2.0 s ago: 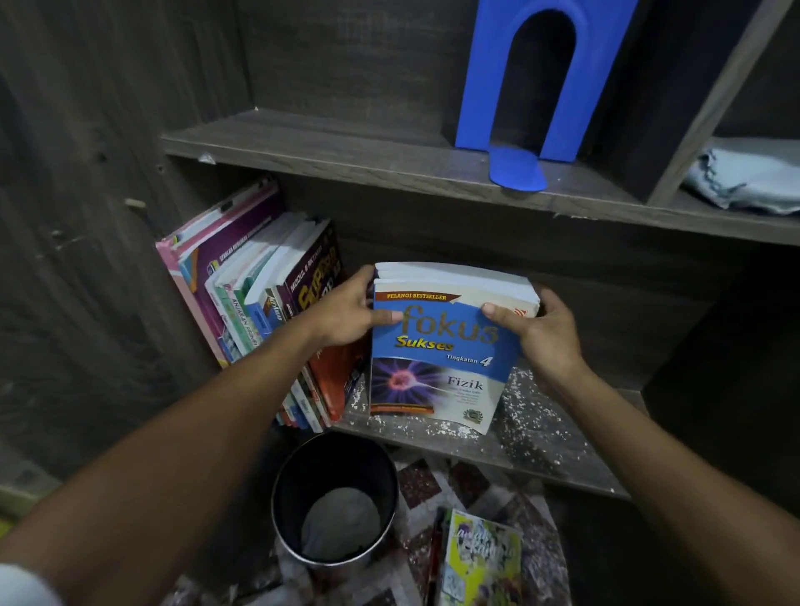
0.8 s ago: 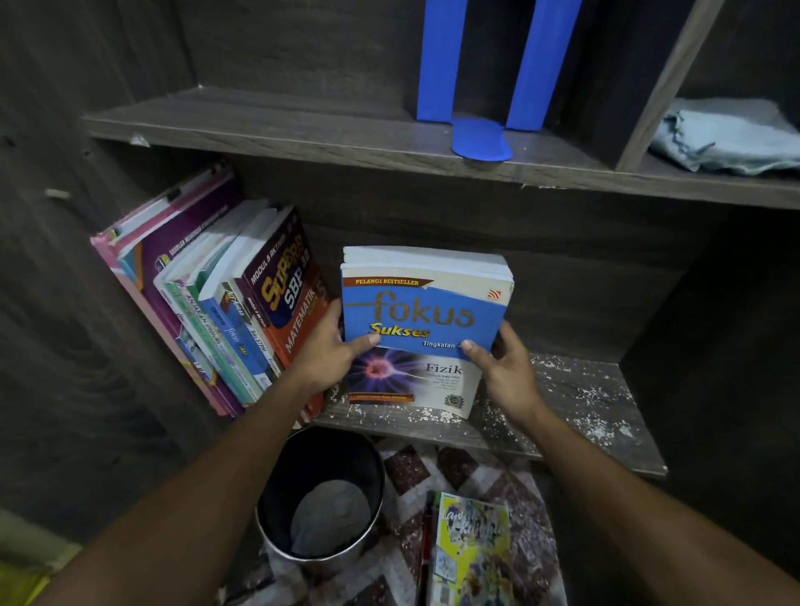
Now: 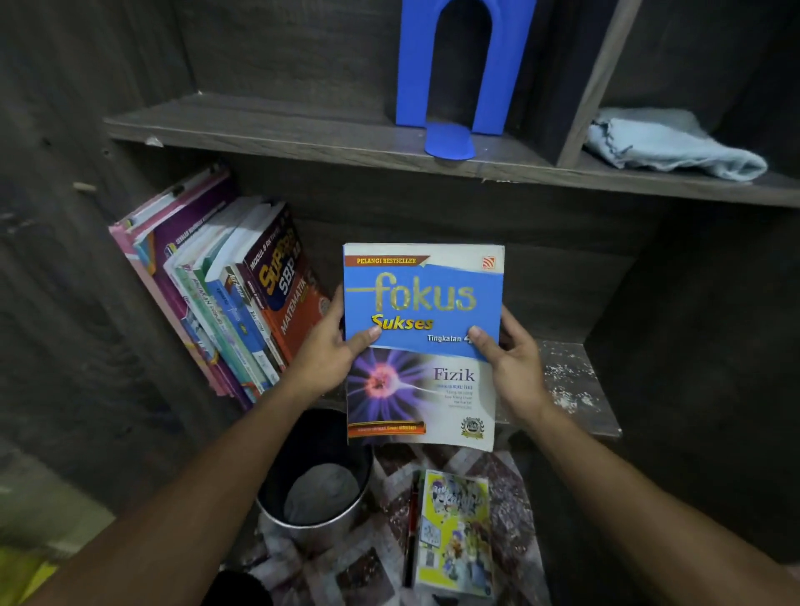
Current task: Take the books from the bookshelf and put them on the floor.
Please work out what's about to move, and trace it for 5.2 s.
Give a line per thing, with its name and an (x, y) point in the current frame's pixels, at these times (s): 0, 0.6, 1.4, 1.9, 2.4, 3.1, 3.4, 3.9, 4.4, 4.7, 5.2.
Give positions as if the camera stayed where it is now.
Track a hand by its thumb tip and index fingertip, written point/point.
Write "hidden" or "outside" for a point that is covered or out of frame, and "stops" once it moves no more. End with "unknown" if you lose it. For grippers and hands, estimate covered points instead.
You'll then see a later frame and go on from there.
stack of books with blue Fokus Fizik cover: (421, 344) (463, 487) (469, 547) (461, 529) stops
left hand: (379, 329)/(364, 283) (421, 454)/(406, 402) (439, 513)/(426, 476) (432, 508)/(423, 484) (434, 505)/(426, 480) (427, 511)/(419, 489) (425, 516)/(425, 496) (437, 512)/(439, 493) (457, 485)/(458, 454) (415, 456)/(413, 413) (237, 382)/(230, 337)
right hand: (469, 333)/(477, 302) (514, 463)/(512, 441) (507, 526)/(506, 517) (493, 518)/(492, 506) (491, 514)/(489, 505) (487, 514)/(490, 515) (487, 526)/(488, 525) (499, 526)/(496, 521) (492, 508)/(488, 478) (464, 472)/(455, 430) (317, 402)/(305, 357)

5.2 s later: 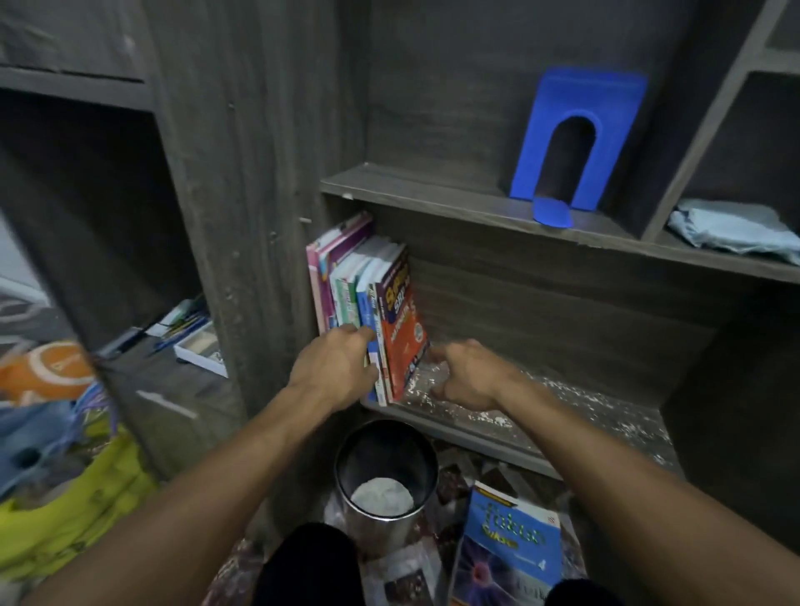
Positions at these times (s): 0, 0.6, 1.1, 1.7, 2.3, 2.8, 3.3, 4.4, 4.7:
stack of books with orange Superb Matematik cover: (398, 325) (398, 325) (398, 325) (401, 320) (405, 320) (408, 324) (413, 331) (480, 347) (482, 350)
left hand: (374, 361)/(371, 331) (369, 303)/(356, 281) (372, 297)/(362, 278) (402, 308)/(381, 288) (409, 304)/(383, 287) (405, 311)/(388, 296) (400, 318)/(392, 300) (449, 307)/(449, 285) (449, 314)/(445, 288)
right hand: (428, 387)/(419, 355) (380, 305)/(370, 278) (391, 289)/(368, 265) (405, 289)/(384, 267) (424, 275)/(414, 240) (420, 286)/(415, 262) (434, 285)/(423, 272) (516, 314)/(525, 302) (519, 324)/(531, 308)

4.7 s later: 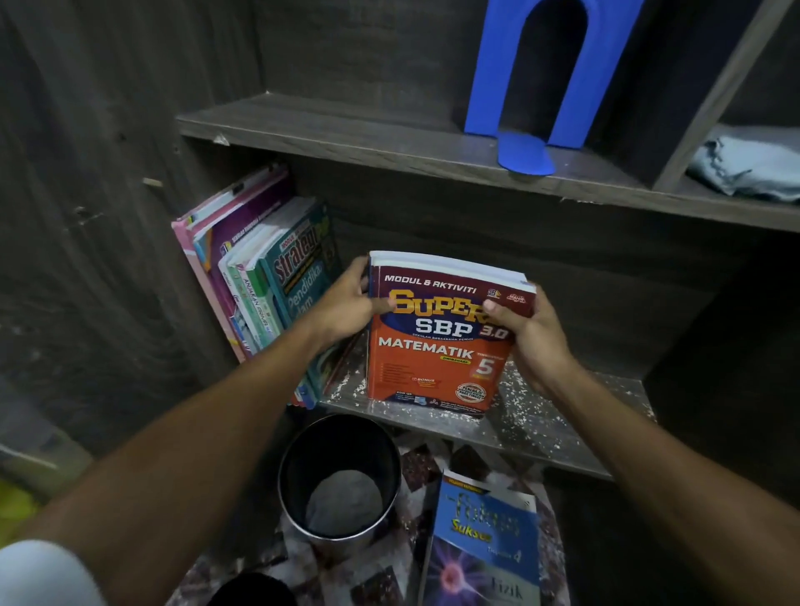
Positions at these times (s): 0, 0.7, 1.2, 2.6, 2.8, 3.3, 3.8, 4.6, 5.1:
stack of books with orange Superb Matematik cover: (441, 337) (441, 334) (441, 335) (489, 524) (501, 560) (506, 577) (497, 566) (494, 561) (488, 562)
left hand: (394, 301)/(388, 265) (394, 343)/(386, 308) (387, 342)/(380, 305) (437, 496)/(419, 435) (447, 528)/(438, 472) (459, 553)/(454, 507) (459, 543)/(448, 520) (465, 537)/(450, 510) (443, 542)/(435, 542)
right hand: (484, 308)/(499, 285) (485, 347)/(490, 321) (484, 351)/(487, 328) (548, 513)/(540, 501) (559, 547)/(551, 531) (557, 569)/(550, 561) (538, 556)/(532, 555) (528, 553)/(523, 553) (522, 560)/(523, 556)

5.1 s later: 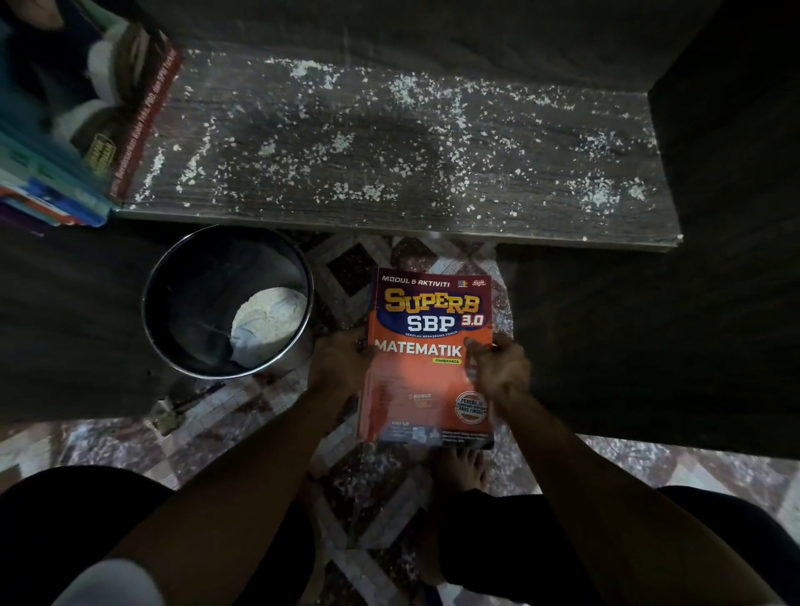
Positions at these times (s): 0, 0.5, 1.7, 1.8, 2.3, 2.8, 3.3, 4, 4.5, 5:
stack of books with orange Superb Matematik cover: (430, 355) (429, 356) (294, 298) stops
stack of books with teal Strategi Pendidikan Islam cover: (72, 100) (72, 100) (72, 100) (72, 100) (72, 100) (72, 100) (72, 100) (72, 100) (43, 1) outside
left hand: (379, 346)/(372, 346) (388, 355)/(381, 349) (374, 338)/(357, 295) (342, 335)/(329, 272) outside unknown
right hand: (467, 346)/(468, 342) (462, 340)/(467, 344) (434, 369)/(435, 312) (420, 358)/(420, 291) (76, 298)/(8, 145) unknown

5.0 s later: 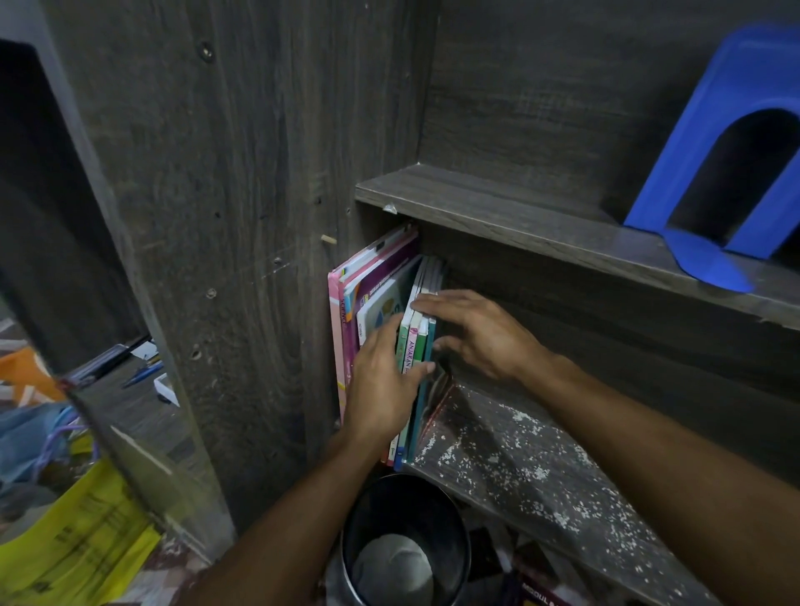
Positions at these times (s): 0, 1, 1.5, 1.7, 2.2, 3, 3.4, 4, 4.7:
stack of books with teal Strategi Pendidikan Islam cover: (422, 359) (433, 357) (434, 368) (440, 368) (446, 377) (497, 392) (497, 393) (496, 395) (527, 437)
left hand: (430, 363)/(404, 307) (446, 344)/(418, 320) (436, 366)/(426, 337) (431, 369)/(425, 338) (424, 353)/(406, 329) (460, 343)/(457, 321) (460, 381)/(452, 357) (454, 398)/(448, 372) (483, 417)/(464, 350)
right hand: (436, 342)/(414, 299) (478, 314)/(441, 276) (467, 335)/(469, 288) (477, 341)/(470, 298) (488, 337)/(482, 317) (558, 371)/(563, 363) (551, 387)/(563, 369) (548, 415)/(555, 387) (594, 441)/(597, 411)

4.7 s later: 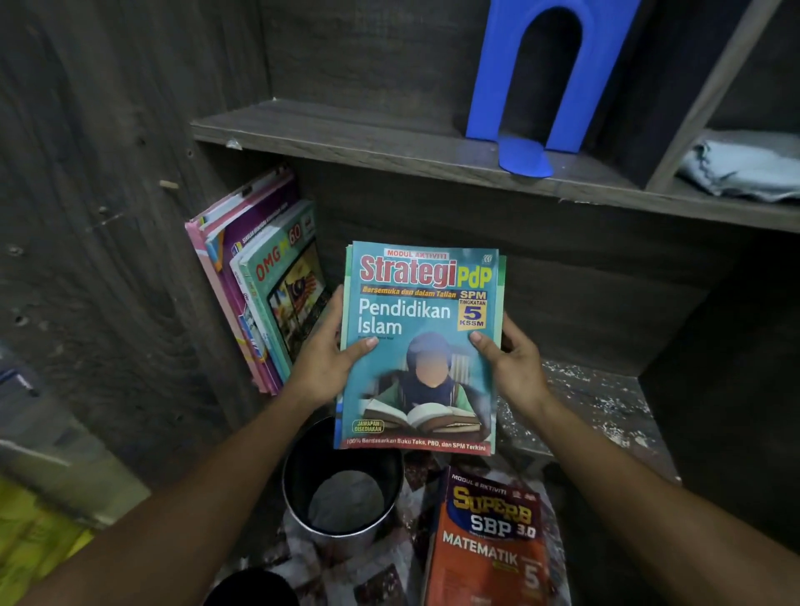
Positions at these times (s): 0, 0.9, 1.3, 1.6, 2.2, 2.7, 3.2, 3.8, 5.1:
stack of books with teal Strategi Pendidikan Islam cover: (419, 347) (502, 526) (519, 589) (513, 572) (498, 547) (498, 548) (497, 549) (493, 538) (493, 538)
left hand: (374, 337)/(348, 280) (449, 489)/(422, 420) (460, 544)/(448, 483) (469, 542)/(455, 487) (454, 530)/(442, 500) (455, 526)/(440, 507) (450, 532)/(431, 526) (469, 545)/(467, 517) (257, 328)/(242, 290)
right hand: (472, 337)/(475, 312) (556, 495)/(558, 465) (568, 562)/(566, 537) (555, 559)/(556, 542) (533, 542)/(535, 532) (534, 549)/(542, 547) (529, 549)/(540, 548) (531, 578)/(524, 558) (298, 340)/(286, 313)

